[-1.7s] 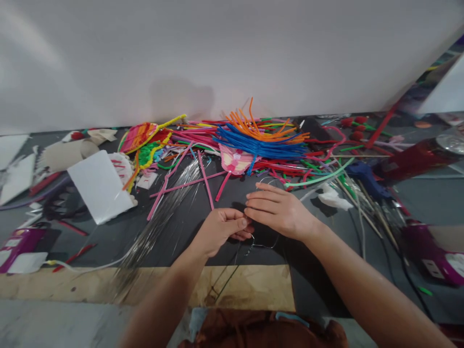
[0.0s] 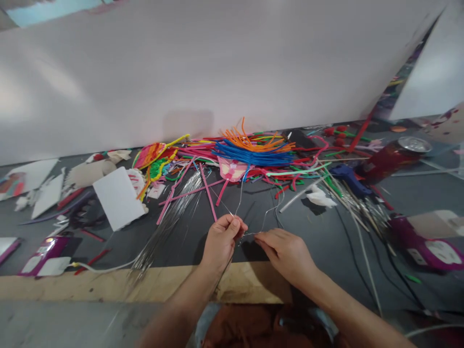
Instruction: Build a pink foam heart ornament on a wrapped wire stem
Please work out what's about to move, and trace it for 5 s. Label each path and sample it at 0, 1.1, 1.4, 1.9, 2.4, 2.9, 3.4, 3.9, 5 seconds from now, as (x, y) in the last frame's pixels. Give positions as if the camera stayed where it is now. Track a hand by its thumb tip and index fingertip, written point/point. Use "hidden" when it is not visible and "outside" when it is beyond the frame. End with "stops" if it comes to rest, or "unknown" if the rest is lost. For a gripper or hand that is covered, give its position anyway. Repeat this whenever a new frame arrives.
bent wire frame with dark green stem: (245, 220) (210, 202) (220, 199) (235, 215) (232, 218) (232, 218) (232, 218) (232, 218) (241, 229)
mint green pipe cleaner: (299, 173) (265, 158) (266, 160) stops
thin silver strip: (252, 235) (312, 252) (339, 241) (295, 220) (301, 227) (218, 254) (200, 250) (204, 247) (215, 236)
left hand: (242, 219)/(241, 227) (207, 202)/(205, 202) (217, 202)/(216, 203) (234, 215)/(229, 207) (221, 223)/(215, 204) (212, 215)/(214, 205) (205, 213)/(206, 207) (212, 208)/(212, 204) (215, 189)/(217, 184)
right hand: (260, 239)/(254, 240) (332, 263)/(326, 268) (343, 248)/(335, 250) (299, 231)/(296, 227) (295, 248)/(298, 249) (243, 278)/(236, 271) (292, 214)/(289, 215) (279, 212)/(283, 219) (291, 210)/(300, 221)

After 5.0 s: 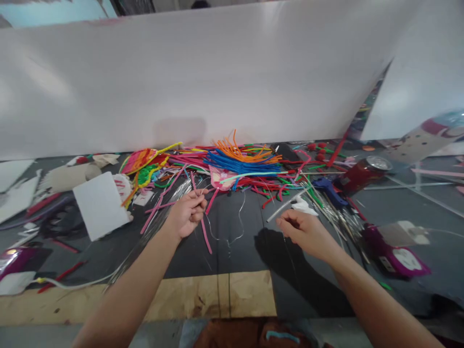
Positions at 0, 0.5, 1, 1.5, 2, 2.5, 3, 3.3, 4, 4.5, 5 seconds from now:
bent wire frame with dark green stem: (229, 239) (238, 247) (242, 245) (243, 245) (243, 243) (240, 247) (238, 249) (239, 251) (238, 248) (232, 252) (231, 250)
mint green pipe cleaner: (255, 175) (268, 187) (276, 183) (283, 183) (283, 186) (279, 186) (275, 187) (275, 188) (272, 188) (260, 185) (263, 186)
bundle of blue and orange pipe cleaners: (243, 159) (243, 159) (243, 159) (244, 164) (224, 134) (157, 156) (159, 158) stops
thin silver strip: (203, 246) (207, 254) hidden hidden hidden hidden hidden (193, 246) (224, 239) (218, 249) (217, 251)
left hand: (206, 198)/(207, 193) (223, 204)/(223, 200) (239, 177)/(235, 181) (236, 183)/(236, 185) (222, 163)/(220, 159) (167, 165)/(166, 166) (154, 160)/(158, 160) (199, 189)/(203, 191) (235, 202)/(235, 199) (230, 197)/(231, 196) (233, 197)/(235, 198)
right hand: (277, 220)/(286, 231) (277, 216)/(285, 227) (277, 210)/(282, 220) (276, 215)/(280, 224) (277, 214)/(282, 224) (273, 218)/(277, 226) (273, 217)/(278, 226) (277, 210)/(281, 220) (278, 219)/(284, 227) (240, 210)/(242, 219) (236, 213)/(236, 221)

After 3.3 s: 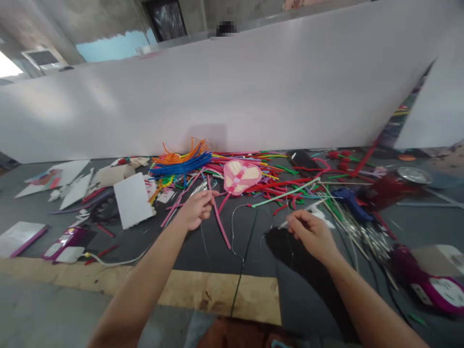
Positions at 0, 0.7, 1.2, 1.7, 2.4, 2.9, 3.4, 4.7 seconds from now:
mint green pipe cleaner: (287, 194) (285, 195) (271, 190) (274, 191) (273, 193) (271, 193) (298, 206) (291, 212)
thin silver strip: (204, 242) (234, 240) (227, 247) (226, 249) (227, 249) (226, 252) hidden (227, 248)
left hand: (213, 190)/(217, 192) (246, 205)/(247, 203) (241, 200)/(242, 199) (244, 199)/(246, 201) (246, 201)/(248, 208) (249, 210)/(245, 208) (249, 209)/(246, 207) (250, 215)/(247, 209)
right hand: (287, 217)/(291, 227) (289, 226)/(295, 235) (251, 213)/(252, 222) (246, 216)/(246, 223) (247, 217)/(246, 221) (247, 214)/(247, 216) (253, 208)/(250, 210) (254, 209)/(250, 211)

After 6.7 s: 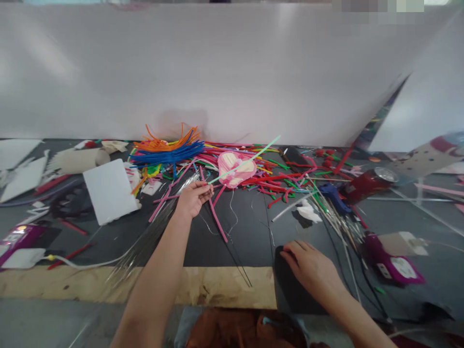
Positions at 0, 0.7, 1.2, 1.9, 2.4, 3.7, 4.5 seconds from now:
bent wire frame with dark green stem: (223, 229) (219, 231) (219, 225) (222, 224) (222, 222) stops
mint green pipe cleaner: (246, 161) (242, 161) (234, 161) (243, 162) (241, 161) (234, 152) (236, 150)
right hand: (283, 253)/(286, 254) (286, 205)/(286, 207) (277, 190)/(274, 193) (295, 186)/(288, 187) (308, 186)/(297, 187) (284, 273)/(272, 271) (276, 269)/(264, 269)

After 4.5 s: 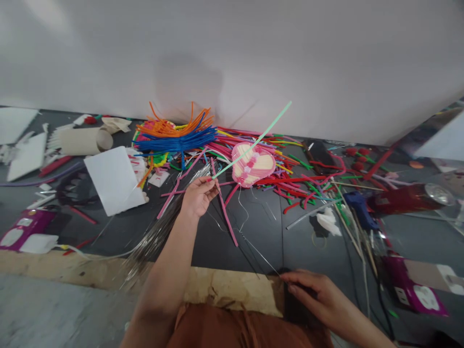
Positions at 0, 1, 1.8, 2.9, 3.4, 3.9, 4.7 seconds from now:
bent wire frame with dark green stem: (233, 222) (232, 228) (239, 222) (253, 220) (242, 215) (242, 215) (242, 219)
mint green pipe cleaner: (255, 144) (261, 144) (292, 146) (284, 156) (266, 146) (273, 157) (275, 161)
thin silver strip: (267, 261) (259, 266) (253, 250) (259, 236) (259, 251) (312, 265) hidden
left hand: (215, 182)/(210, 179) (218, 183)/(213, 179) (226, 175)/(219, 169) (264, 219)/(258, 217) (255, 214)/(250, 213) (244, 229)/(240, 225) (245, 237)/(239, 236)
right hand: (289, 285)/(275, 280) (278, 294)/(271, 296) (264, 267)/(254, 264) (258, 237)/(258, 245) (268, 265)/(271, 275) (324, 214)/(317, 219) (279, 175)/(276, 172)

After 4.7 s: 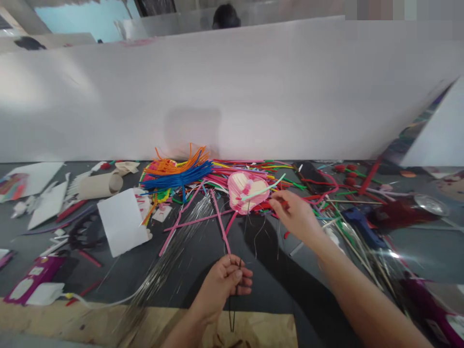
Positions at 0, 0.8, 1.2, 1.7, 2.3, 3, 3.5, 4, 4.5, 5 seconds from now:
bent wire frame with dark green stem: (243, 249) (243, 254) (244, 251) (248, 257) (252, 258) (253, 259) (254, 264) (255, 266) (255, 272) (255, 273)
mint green pipe cleaner: (266, 189) (254, 180) (256, 183) (256, 185) (257, 185) (258, 208) (266, 209) (262, 218) stops
left hand: (247, 270)/(242, 268) (231, 202)/(232, 207) (235, 198)/(237, 201) (240, 201)/(241, 206) (245, 206)/(242, 206) (248, 214)/(247, 216) (245, 217)/(242, 217) (245, 217)/(240, 218) (243, 217)/(240, 220) (240, 218)/(239, 221)
right hand: (271, 202)/(269, 199) (246, 208)/(247, 204) (244, 211)/(244, 214) (244, 214)/(244, 218) (244, 214)/(244, 218) (252, 209)/(246, 209) (245, 224)/(247, 229) (251, 221)/(247, 221) (243, 240)/(239, 236) (239, 241)/(236, 229)

